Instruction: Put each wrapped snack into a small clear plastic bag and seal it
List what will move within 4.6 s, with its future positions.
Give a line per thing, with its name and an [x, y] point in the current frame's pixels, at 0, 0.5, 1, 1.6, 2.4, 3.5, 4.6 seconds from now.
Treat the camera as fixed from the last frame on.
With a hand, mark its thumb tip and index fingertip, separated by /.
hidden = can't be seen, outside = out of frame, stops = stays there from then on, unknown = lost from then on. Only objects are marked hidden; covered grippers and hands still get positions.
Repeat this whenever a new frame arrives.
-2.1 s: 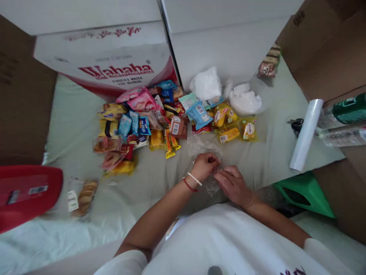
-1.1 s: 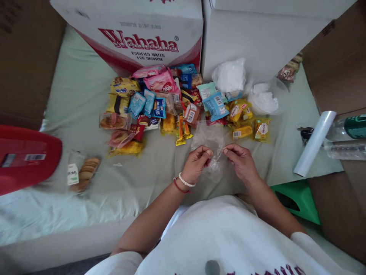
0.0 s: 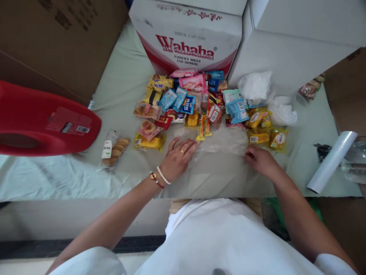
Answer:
clear plastic bag: [218, 147] [208, 157] [212, 164] [215, 162] [207, 169] [212, 170] [212, 170]
yellow cake packet: [192, 120] [192, 120] [192, 120] [230, 134] [212, 158] [202, 161] [211, 163]
red and white snack packet: [166, 120] [166, 120] [166, 120] [166, 120] [173, 116] [209, 161] [213, 163]
left hand: [189, 155]/[199, 144] [193, 166]/[193, 141] [189, 181]/[204, 162] [199, 172]/[204, 163] [189, 183]/[197, 164] [191, 175]/[197, 158] [189, 173]/[200, 167]
right hand: [248, 156]/[247, 158] [211, 156]/[206, 156] [209, 132]/[205, 132] [232, 126]/[231, 125] [181, 119]/[180, 117] [213, 169]/[203, 152] [218, 181]/[211, 160]

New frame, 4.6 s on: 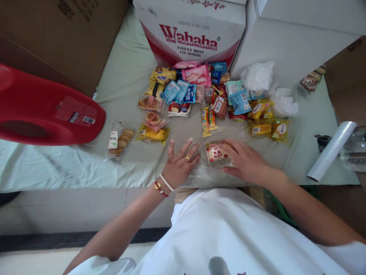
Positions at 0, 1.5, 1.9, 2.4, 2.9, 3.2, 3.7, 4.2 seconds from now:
clear plastic bag: [216, 159] [215, 148] [214, 148] [213, 150] [215, 150] [216, 147] [210, 149] [217, 148]
yellow cake packet: [216, 151] [216, 151] [216, 151] [216, 151] [216, 151] [216, 151] [218, 147] [219, 143]
red and white snack packet: [217, 153] [204, 146] [204, 146] [205, 143] [221, 148] [220, 150] [214, 153] [216, 152]
left hand: [194, 163]/[205, 157] [189, 145]/[188, 147] [191, 144]/[193, 145] [194, 149]/[197, 150] [192, 151]/[196, 153] [191, 146]/[191, 150] [194, 144]/[193, 147] [212, 149]/[214, 148]
right hand: [223, 170]/[216, 149] [214, 124]/[211, 112] [201, 129]/[211, 131] [199, 127]/[211, 138] [218, 148]/[221, 150] [211, 129]/[208, 117] [214, 149]/[206, 147] [218, 162]/[212, 163]

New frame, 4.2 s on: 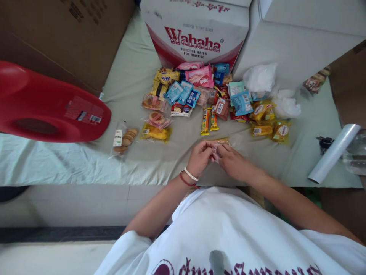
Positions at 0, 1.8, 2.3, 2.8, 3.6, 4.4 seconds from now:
clear plastic bag: [218, 148] hidden hidden [320, 75] stops
yellow cake packet: [220, 143] hidden hidden [320, 75] stops
clear plastic bag: hidden hidden hidden hidden [253, 122] [216, 142]
left hand: [213, 149]/[215, 148] [184, 162]/[182, 156] [183, 164]/[183, 161] [184, 165]/[185, 161] [207, 154]/[209, 153] [209, 140]/[211, 150]

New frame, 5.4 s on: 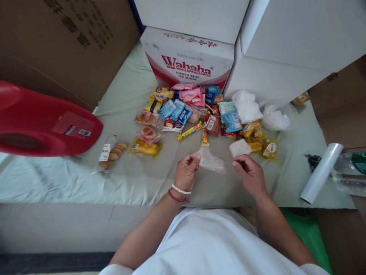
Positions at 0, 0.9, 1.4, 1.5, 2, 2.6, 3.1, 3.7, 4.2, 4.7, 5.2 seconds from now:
clear plastic bag: [209, 160] [219, 168] [217, 166] [209, 168] [214, 164] [215, 168] [211, 177] [213, 172] [200, 171] [198, 170] [203, 179]
left hand: [203, 155]/[199, 161] [212, 165]/[212, 160] [190, 165]/[183, 166] [181, 169]/[174, 167] [211, 183]/[211, 186] [213, 172]/[211, 175] [211, 173]/[206, 174] [208, 180]/[207, 186] [168, 161]/[171, 165] [199, 193]/[204, 192] [188, 171]/[190, 157]
right hand: [229, 164]/[229, 162] [218, 156]/[220, 161] [248, 151]/[251, 154] [241, 153]/[245, 155] [236, 146]/[239, 147] [214, 166]/[215, 168] [213, 176]/[215, 178] [219, 171]/[221, 175] [218, 180]/[222, 180] [219, 184]/[223, 183] [251, 185]/[249, 181]

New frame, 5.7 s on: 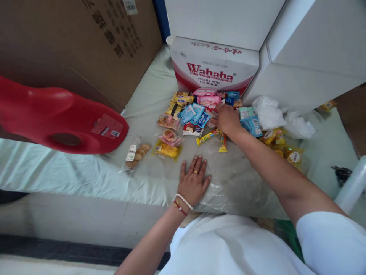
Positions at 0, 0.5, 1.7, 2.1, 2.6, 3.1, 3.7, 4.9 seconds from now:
clear plastic bag: [220, 187] [222, 184] [222, 190] [221, 189] [221, 186] [226, 177] [218, 167] [226, 176]
red-edged brown snack packet: [214, 117] [246, 123] [226, 179] [218, 179] [228, 175] stops
pale pink snack packet: hidden [212, 125] [233, 156] [225, 180] [229, 173] [229, 173] [226, 168] [219, 174]
left hand: [209, 176]/[207, 161] [210, 177]/[207, 161] [211, 179]/[204, 160] [210, 179]/[204, 160] [202, 176]/[201, 163] [192, 181]/[208, 172] [199, 166]/[200, 170] [200, 167]/[200, 168]
right hand: [210, 120]/[215, 108] [251, 120]/[249, 116] [238, 152]/[230, 143] [225, 189]/[220, 170] [231, 208]/[233, 181] [246, 173]/[245, 174] [236, 175]/[230, 168] [247, 167]/[246, 168]

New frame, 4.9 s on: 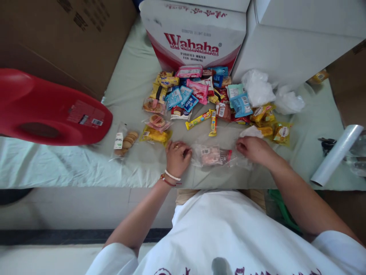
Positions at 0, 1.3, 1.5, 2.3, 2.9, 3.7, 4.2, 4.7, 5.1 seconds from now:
clear plastic bag: [217, 156] [223, 156] [222, 156] [212, 151] [315, 136] [317, 99] [319, 77] stops
red-edged brown snack packet: [218, 157] [226, 155] [226, 157] [214, 155] [313, 143] [316, 103] [319, 77] stops
pale pink snack packet: [210, 155] [218, 153] [218, 154] [211, 151] [315, 134] hidden hidden hidden hidden
clear plastic bag: hidden hidden hidden hidden hidden hidden [255, 92] [257, 114] [217, 140]
left hand: [191, 150]/[191, 151] [218, 160]/[218, 149] [218, 161]/[216, 149] [213, 152]/[208, 146] [207, 175]/[214, 171] unknown
right hand: [236, 146]/[236, 147] [233, 152]/[230, 146] [239, 159]/[240, 158] [218, 149]/[213, 146] [320, 142]/[325, 137] unknown

